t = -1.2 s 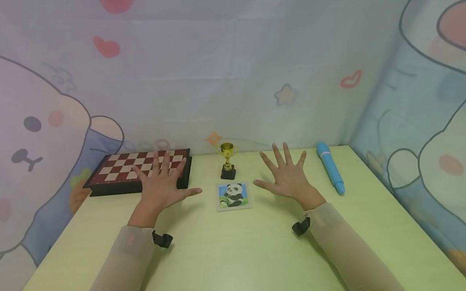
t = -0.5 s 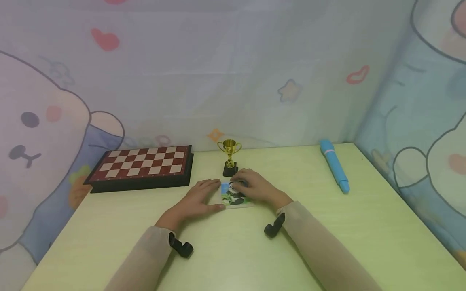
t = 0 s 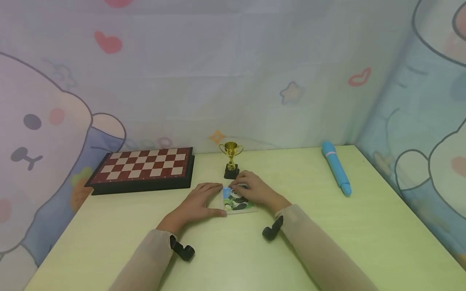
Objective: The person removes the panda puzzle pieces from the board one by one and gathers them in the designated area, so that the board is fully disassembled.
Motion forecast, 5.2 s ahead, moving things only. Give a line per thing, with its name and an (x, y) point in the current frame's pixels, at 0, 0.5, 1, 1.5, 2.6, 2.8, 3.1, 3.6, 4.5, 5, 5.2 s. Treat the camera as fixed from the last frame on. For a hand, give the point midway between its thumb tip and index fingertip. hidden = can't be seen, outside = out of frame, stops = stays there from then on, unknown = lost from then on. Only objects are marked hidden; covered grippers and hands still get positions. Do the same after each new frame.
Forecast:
blue sky corner puzzle piece: (227, 192) (228, 192) (228, 191) (228, 190) (231, 188) (240, 181) (261, 180) (265, 182) stops
right hand: (230, 185) (228, 184) (229, 183) (229, 181) (228, 185) (236, 178) (255, 176) (260, 177) stops

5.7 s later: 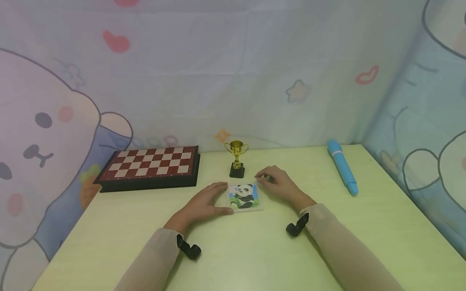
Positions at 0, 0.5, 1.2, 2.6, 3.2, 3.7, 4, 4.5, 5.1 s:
right hand: (254, 177) (232, 187) (234, 186) stops

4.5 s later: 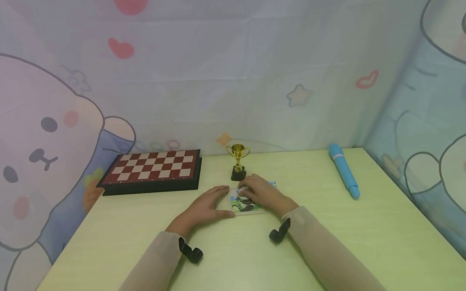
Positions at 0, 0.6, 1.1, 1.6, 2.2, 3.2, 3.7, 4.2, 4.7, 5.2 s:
panda forehead puzzle piece: (242, 191) (244, 189) (247, 182) (291, 178) (281, 184) stops
right hand: (237, 188) (238, 188) (243, 179) (283, 174) (276, 179) (277, 177) (272, 175) (247, 191) stops

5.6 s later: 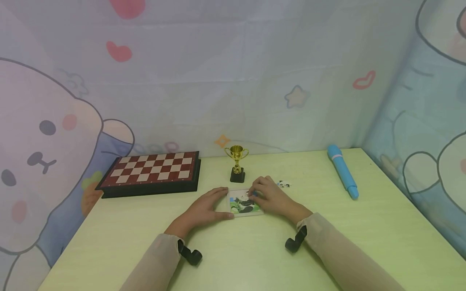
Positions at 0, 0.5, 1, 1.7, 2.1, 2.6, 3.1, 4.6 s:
blue corner puzzle piece with panda ear: (253, 193) (254, 193) (255, 192) (274, 180) (301, 177) (300, 179) (298, 182) (297, 183)
right hand: (247, 194) (248, 195) (246, 193) (264, 179) (289, 175) (290, 177) (289, 178) (255, 186)

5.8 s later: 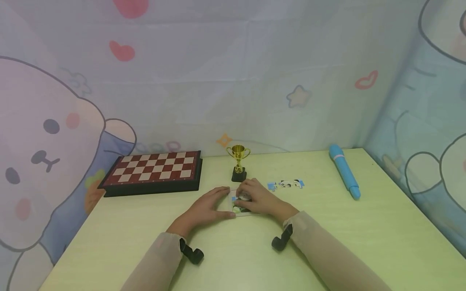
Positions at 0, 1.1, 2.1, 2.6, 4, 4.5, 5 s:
blue and green bamboo puzzle piece: (236, 200) (236, 200) (246, 192) (273, 190) (275, 194) stops
right hand: (234, 197) (234, 197) (243, 190) (267, 189) stops

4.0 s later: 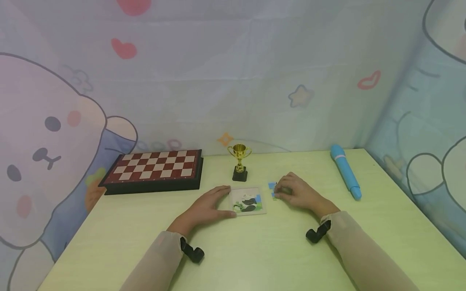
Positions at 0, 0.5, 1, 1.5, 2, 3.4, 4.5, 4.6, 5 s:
black and white panda body puzzle piece: (247, 200) (247, 200) (247, 200) (247, 200) (248, 198) (247, 197) (254, 193) (259, 192) (284, 188)
right hand: (271, 192) (271, 191) (270, 191) (249, 193) (243, 195) (241, 193) (248, 188) (252, 186) (277, 184)

